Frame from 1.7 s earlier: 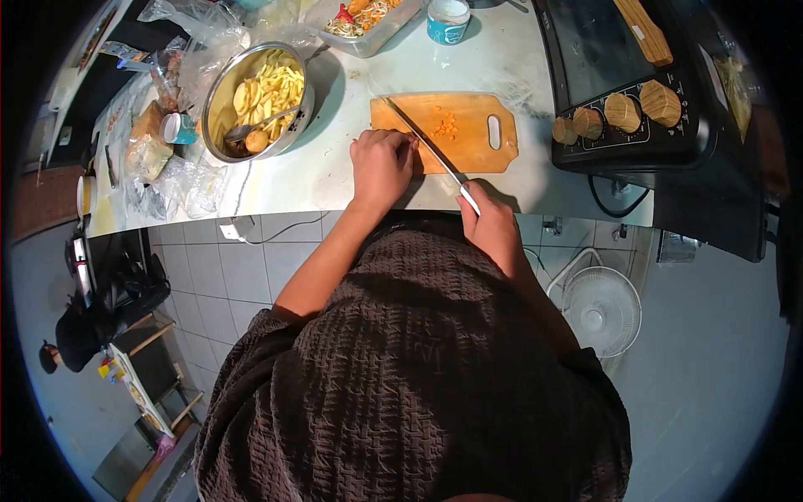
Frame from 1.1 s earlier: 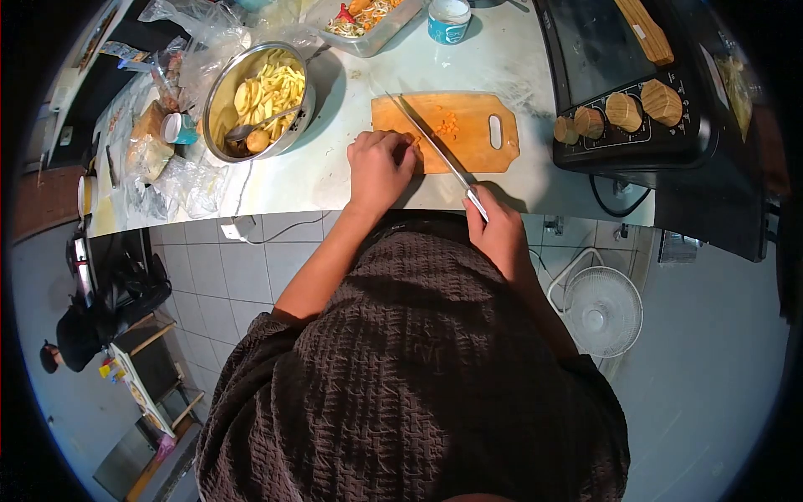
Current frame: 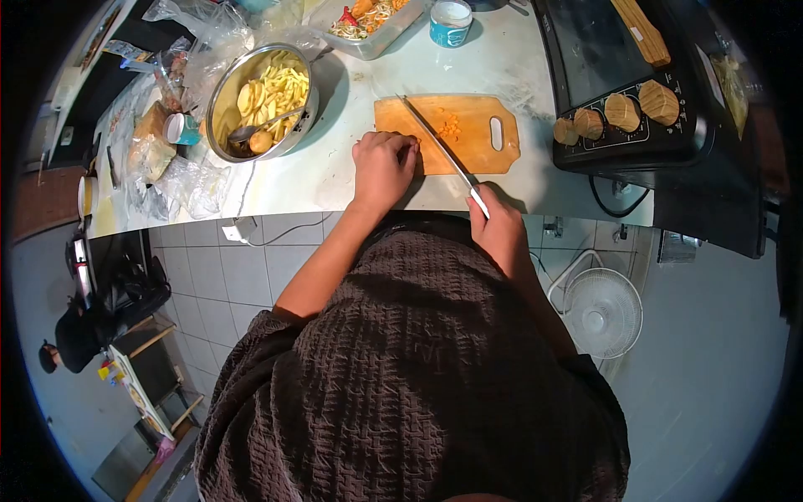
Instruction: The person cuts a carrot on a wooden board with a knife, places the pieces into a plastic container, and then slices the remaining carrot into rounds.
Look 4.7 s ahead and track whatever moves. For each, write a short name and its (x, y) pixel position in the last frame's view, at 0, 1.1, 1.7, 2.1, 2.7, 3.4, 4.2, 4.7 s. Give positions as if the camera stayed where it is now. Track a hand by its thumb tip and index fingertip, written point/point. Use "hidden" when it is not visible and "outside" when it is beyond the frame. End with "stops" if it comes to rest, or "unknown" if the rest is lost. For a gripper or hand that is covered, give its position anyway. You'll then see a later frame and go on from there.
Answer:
right hand: (470, 197)/(477, 193) (462, 198)/(469, 190) (462, 205)/(468, 195) (458, 199)/(465, 191) (463, 206)/(469, 201) (463, 203)/(470, 195) (470, 207)/(479, 205) (491, 197)/(500, 175)

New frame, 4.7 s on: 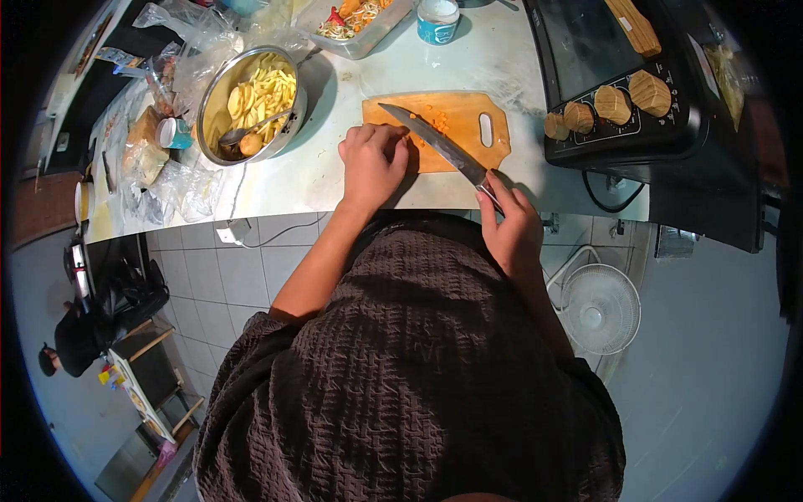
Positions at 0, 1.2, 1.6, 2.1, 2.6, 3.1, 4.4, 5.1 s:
kitchen knife: (452, 153) (469, 152) (451, 164) (452, 164) (448, 100) (382, 15) (461, 169) (434, 180)
bunch of diced carrot: (438, 122) (438, 122) (424, 127) (422, 124) (399, 45) hidden hidden hidden
left hand: (402, 140)/(401, 132) (403, 145)/(405, 131) (413, 136)/(411, 125) (395, 129)/(395, 120) (363, 113)/(362, 106) (328, 122)/(329, 116) (402, 126)/(408, 109) (413, 139)/(415, 127)
right hand: (480, 194)/(490, 171) (495, 190)/(492, 191) (478, 194)/(473, 203) (483, 196)/(475, 217) (486, 134)/(481, 163) (407, 45)/(413, 34) (474, 214)/(479, 206) (443, 222)/(448, 211)

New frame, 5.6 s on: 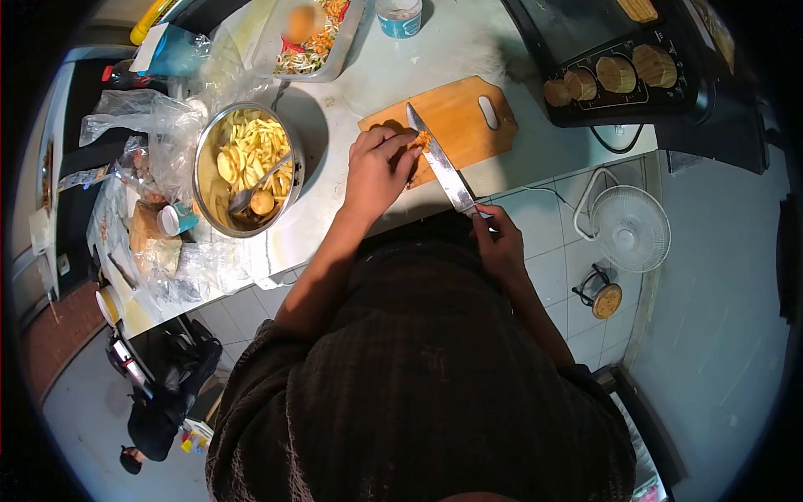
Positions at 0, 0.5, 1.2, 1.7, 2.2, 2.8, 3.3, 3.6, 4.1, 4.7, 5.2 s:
kitchen knife: (449, 177) (448, 180) (452, 182) (451, 181) (418, 70) (356, 39) (426, 58) (471, 75) (495, 92) (477, 94) (480, 98)
clear plastic container of vegetables: (309, 34) (309, 34) (309, 34) (309, 34) (309, 34) (309, 34) (309, 34) (309, 31) (317, 49) (324, 59) (328, 60)
small bunch of diced carrot: (422, 141) (420, 145) (421, 148) (421, 144) (368, 28) (307, 17) hidden hidden hidden hidden hidden
left hand: (415, 147)/(412, 135) (415, 154)/(410, 147) (407, 159)/(402, 152) (396, 155)/(393, 150) (356, 156)/(351, 156) (327, 155)/(322, 153) (334, 76)/(324, 69) (327, 59)/(323, 60) (344, 88)/(341, 86) (330, 94)/(329, 88) (325, 39)/(320, 35)
right hand: (473, 216)/(474, 206) (474, 215)/(474, 203) (481, 215)/(481, 204) (481, 215)/(479, 202) (463, 112)/(457, 97) (408, 67)/(394, 43) (471, 106)/(472, 80) (504, 128)/(512, 105) (515, 143)/(520, 125) (491, 150)/(503, 117) (496, 155)/(514, 124)

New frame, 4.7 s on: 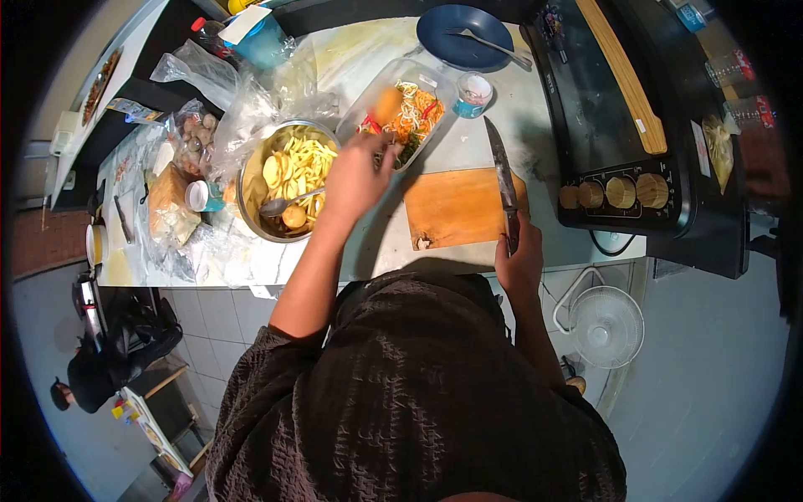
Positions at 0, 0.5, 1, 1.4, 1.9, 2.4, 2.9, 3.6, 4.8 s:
kitchen knife: (506, 183) (508, 188) (508, 189) (507, 189) (512, 185) (510, 189) (446, 164) (441, 160) (436, 156)
large carrot: hidden hidden hidden (374, 74) (359, 83) (364, 102) (356, 113) (348, 105) (350, 112)
left hand: (398, 148)/(396, 142) (399, 94)/(395, 88) (402, 94)/(396, 83) (378, 83)/(368, 64) (341, 76)/(331, 61) (337, 99)/(332, 78) (321, 115)/(313, 94) (310, 111)/(305, 98) (305, 116)/(311, 109)
right hand: (504, 234)/(521, 208) (507, 238)/(528, 216) (507, 239)/(529, 217) (503, 236)/(528, 216) (508, 227)/(518, 220) (514, 237)/(513, 237) (473, 210)/(469, 189) (467, 207)/(461, 188) (466, 207)/(459, 187)

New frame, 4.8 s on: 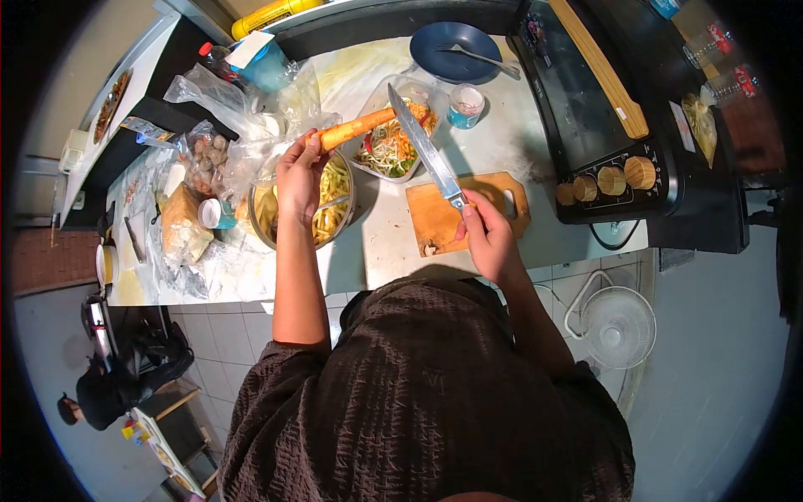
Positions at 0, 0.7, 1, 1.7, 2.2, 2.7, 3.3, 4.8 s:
kitchen knife: (435, 163) (439, 165) (436, 164) (452, 163) (518, 177) (523, 219) (505, 225) (494, 223)
large carrot: (354, 128) (356, 139) (351, 138) (346, 134) (432, 183) (464, 221) (467, 219) (474, 215)
left hand: (312, 133)/(317, 127) (316, 136)/(316, 124) (322, 136)/(316, 117) (325, 139)/(314, 119) (412, 192)/(400, 166) (443, 232)/(438, 215) (478, 222)/(475, 211) (476, 217)/(470, 208)
right hand: (466, 208)/(459, 190) (472, 201)/(464, 186) (471, 201)/(462, 186) (479, 201)/(474, 188) (524, 226)/(513, 225) (529, 257)/(525, 256) (517, 261)/(523, 265) (501, 258)/(510, 265)

